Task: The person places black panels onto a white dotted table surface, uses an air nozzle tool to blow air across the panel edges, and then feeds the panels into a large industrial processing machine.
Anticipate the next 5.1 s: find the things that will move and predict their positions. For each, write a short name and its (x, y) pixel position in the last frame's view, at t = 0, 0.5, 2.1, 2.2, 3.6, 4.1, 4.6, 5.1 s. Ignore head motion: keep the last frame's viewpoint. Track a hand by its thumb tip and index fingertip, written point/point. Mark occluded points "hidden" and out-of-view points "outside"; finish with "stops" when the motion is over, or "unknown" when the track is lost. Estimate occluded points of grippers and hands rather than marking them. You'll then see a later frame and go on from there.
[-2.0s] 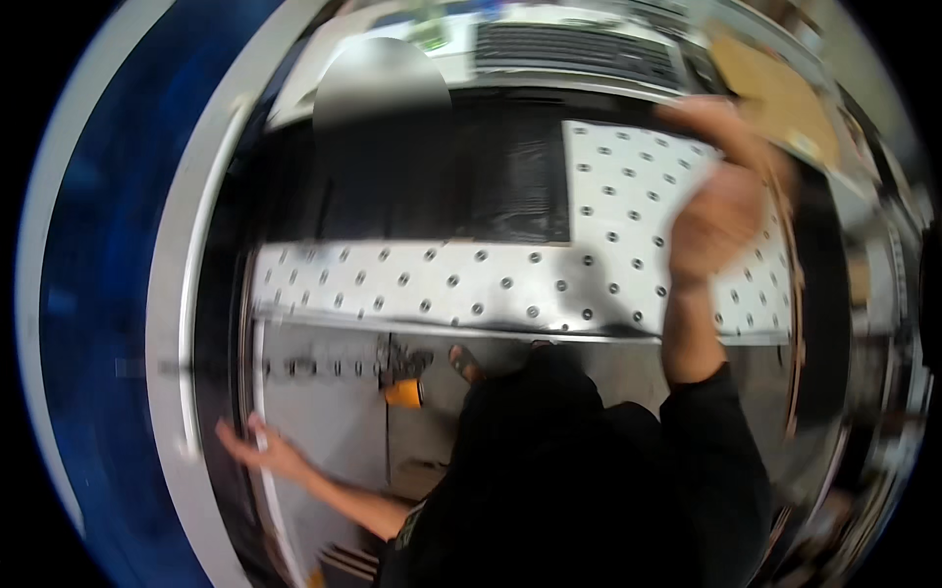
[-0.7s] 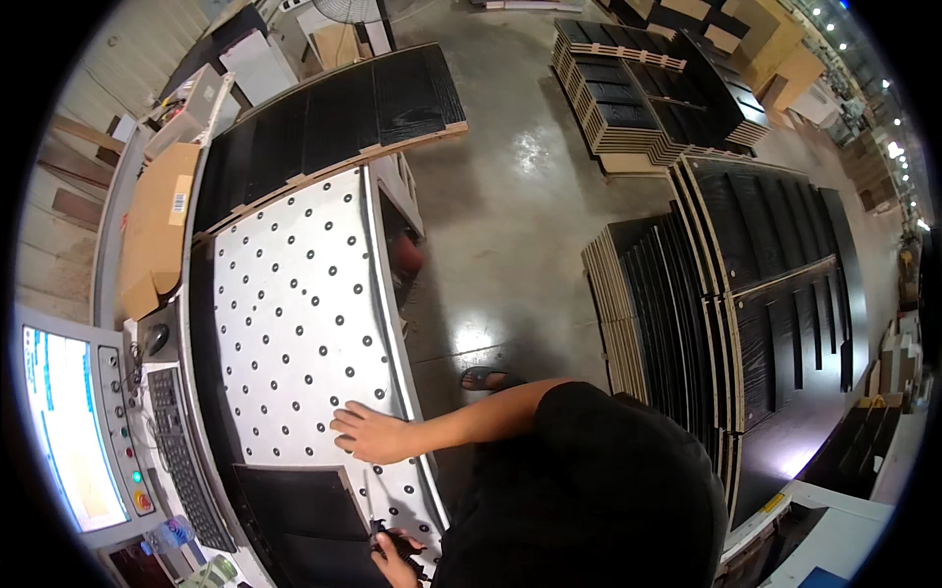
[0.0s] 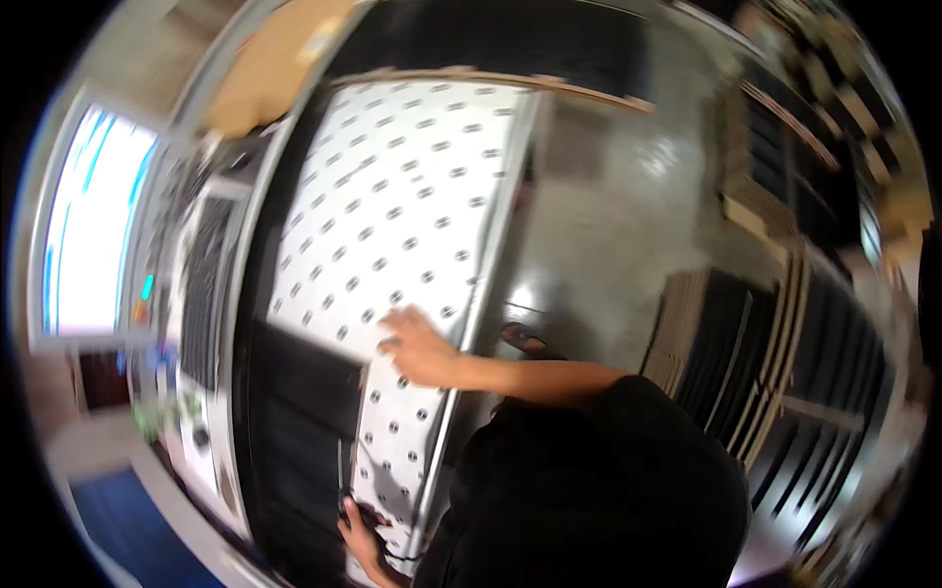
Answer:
black ribbed wood-grain panel: (299, 463) (299, 463) (340, 490) (341, 490) (336, 465) (334, 459) (331, 453) (339, 433)
air blow gun with coiled hose: (350, 504) (419, 584) outside outside (395, 522) (420, 533) (429, 509) (430, 465)
left hand: (344, 497)/(365, 510) (416, 576)/(444, 572) (425, 587)/(456, 585) outside/(455, 586) (394, 516)/(422, 520) (419, 530)/(446, 538) (430, 508)/(453, 520) (433, 465)/(443, 479)
right hand: (400, 361)/(384, 346) (358, 462)/(339, 458) (371, 453)/(350, 451) (371, 453)/(350, 451) (351, 374)/(332, 366) (348, 368)/(337, 366) (351, 372)/(332, 366) (369, 395)/(339, 382)

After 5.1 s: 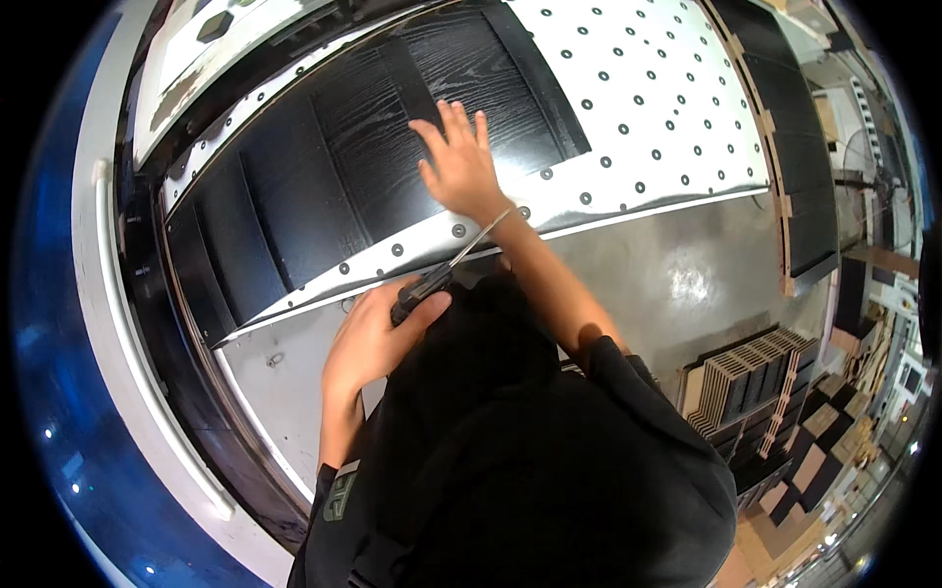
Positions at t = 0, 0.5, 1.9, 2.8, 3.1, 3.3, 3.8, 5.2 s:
black ribbed wood-grain panel: (358, 159) (411, 192) (362, 216) (348, 212) (338, 212) (357, 204) (402, 176) (669, 155)
air blow gun with coiled hose: (424, 287) (508, 294) (369, 359) (168, 467) (171, 455) (173, 454) (166, 448) (166, 448)
left hand: (444, 296)/(421, 313) (520, 304)/(496, 295) (387, 365)/(385, 382) (164, 449)/(170, 449) (169, 430)/(172, 446) (173, 426)/(172, 464) (232, 282)/(211, 287) (411, 196)/(368, 202)
right hand: (424, 162)/(418, 122) (452, 234)/(450, 191) (496, 122)/(493, 115) (512, 110)/(512, 103) (506, 134)/(500, 122) (568, 139)/(565, 128) (609, 191)/(624, 190) (814, 228)/(802, 223)

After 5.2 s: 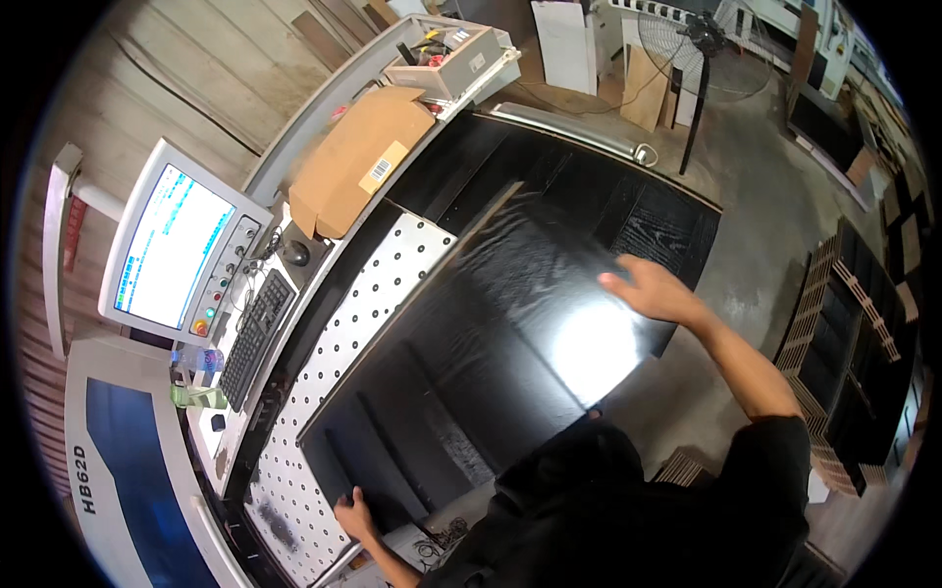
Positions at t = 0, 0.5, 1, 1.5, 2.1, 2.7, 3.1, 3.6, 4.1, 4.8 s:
black ribbed wood-grain panel: (471, 360) (584, 317) (594, 266) (552, 218) (549, 208) (536, 219) (536, 219) hidden hidden hidden
left hand: (358, 490)/(344, 499) (420, 328)/(396, 324) (460, 233)/(440, 218) (460, 281)/(433, 261) (465, 340)/(443, 325) (494, 374)/(474, 354) (505, 512)/(480, 501) (503, 572)/(496, 576) outside outside
right hand: (600, 281)/(617, 268) (780, 358)/(778, 353) (767, 391)/(768, 393) (708, 308)/(723, 299) (674, 292)/(698, 278) (701, 276)/(700, 270) (526, 427)/(532, 435) (463, 530)/(457, 528) (504, 562)/(498, 563) (565, 577)/(559, 578)

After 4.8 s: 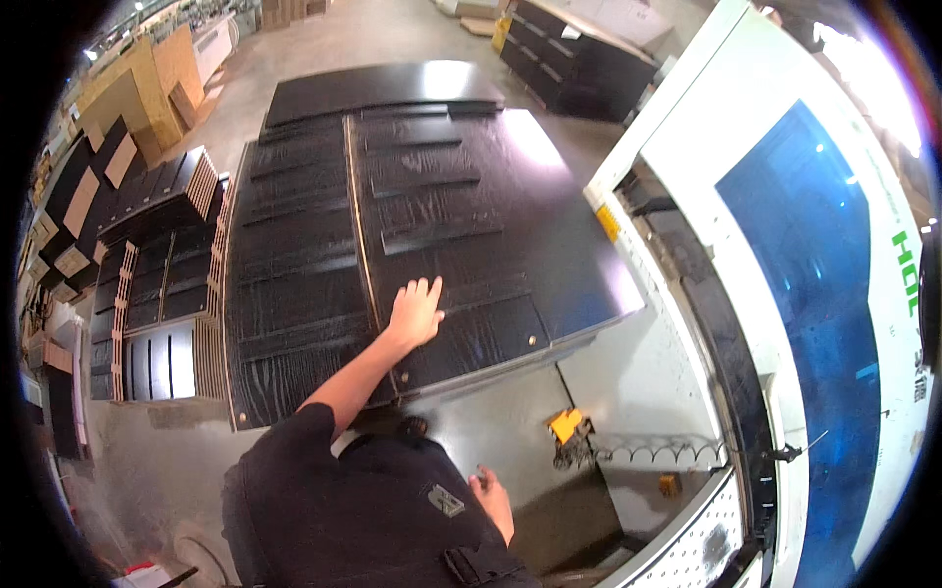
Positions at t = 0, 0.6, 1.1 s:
black ribbed wood-grain panel: (439, 228) (459, 251) (491, 324)
left hand: (441, 315)/(438, 287) (472, 358)/(465, 337) (527, 451)/(528, 425)
right hand: (473, 477)/(482, 466) (506, 471)/(515, 460) (553, 492)/(551, 489)

